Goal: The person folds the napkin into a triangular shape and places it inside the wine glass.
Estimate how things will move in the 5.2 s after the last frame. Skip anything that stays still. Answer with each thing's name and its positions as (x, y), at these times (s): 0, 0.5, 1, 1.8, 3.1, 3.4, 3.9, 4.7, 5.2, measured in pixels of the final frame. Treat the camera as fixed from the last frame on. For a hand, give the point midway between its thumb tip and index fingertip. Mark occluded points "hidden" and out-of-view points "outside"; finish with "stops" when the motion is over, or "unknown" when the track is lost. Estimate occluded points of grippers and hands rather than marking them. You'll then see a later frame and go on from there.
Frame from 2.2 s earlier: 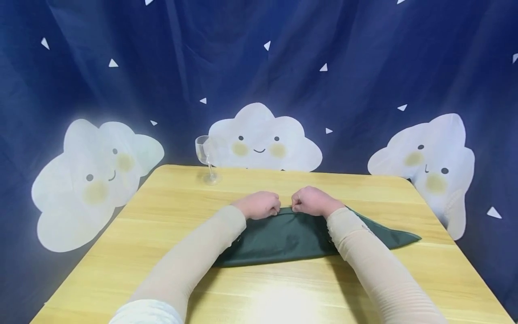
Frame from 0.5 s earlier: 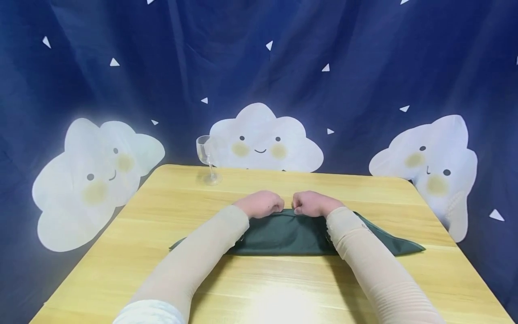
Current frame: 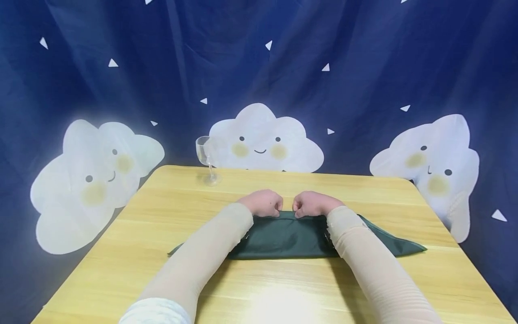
dark green cloth napkin: (290, 235) (289, 230) (288, 231) (289, 227) stops

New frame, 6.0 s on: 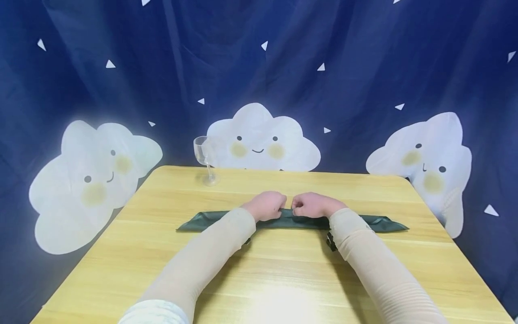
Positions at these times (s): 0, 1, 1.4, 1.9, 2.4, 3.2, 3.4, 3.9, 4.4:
dark green cloth napkin: (289, 219) (288, 218) (289, 218) (293, 218) (293, 222) (297, 214) stops
left hand: (278, 212) (279, 215) (282, 214) (289, 220) (287, 227) (271, 237) (270, 234) (274, 228) (264, 226)
right hand: (294, 214) (292, 217) (291, 216) (300, 219) (299, 223) (285, 222) (286, 224) (289, 222) (291, 221)

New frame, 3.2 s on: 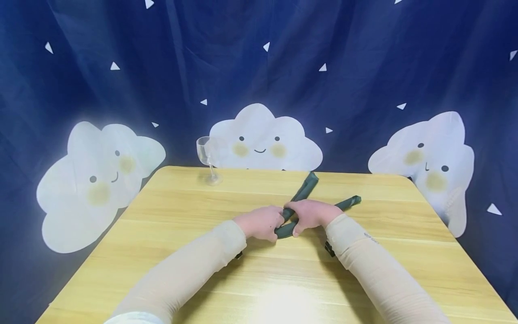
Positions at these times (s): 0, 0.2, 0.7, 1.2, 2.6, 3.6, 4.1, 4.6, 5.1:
dark green cloth napkin: (299, 213) (301, 213) (304, 214) (301, 213) (296, 204) (311, 174) (316, 170) (319, 166) (320, 165)
left hand: (273, 236) (272, 233) (276, 227) (267, 225) (270, 209) (290, 186) (291, 188) (288, 189) (285, 187)
right hand: (288, 222) (289, 223) (291, 222) (293, 220) (289, 202) (288, 168) (295, 165) (302, 162) (301, 162)

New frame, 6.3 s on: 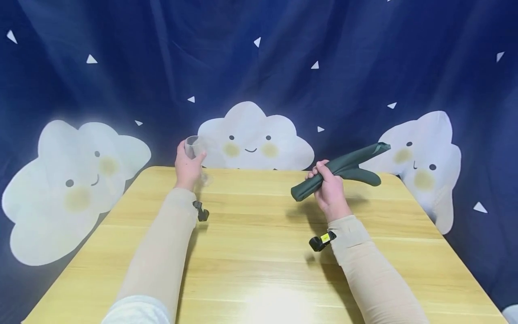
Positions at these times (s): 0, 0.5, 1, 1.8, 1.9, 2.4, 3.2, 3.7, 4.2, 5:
dark green cloth napkin: (339, 167) (339, 166) (338, 162) (357, 132) (356, 129) (322, 126) (303, 151) (293, 157) (287, 164) (282, 184)
clear wine glass: (197, 157) (213, 163) (252, 182) (280, 202) stops
left hand: (192, 145) (212, 151) (251, 170) (280, 191) (281, 192) (281, 191) (282, 192) (280, 150) (282, 135) (246, 166)
right hand: (318, 164) (316, 164) (312, 162) (313, 139) (309, 136) (279, 147) (269, 174) (278, 163) (292, 162) (303, 167)

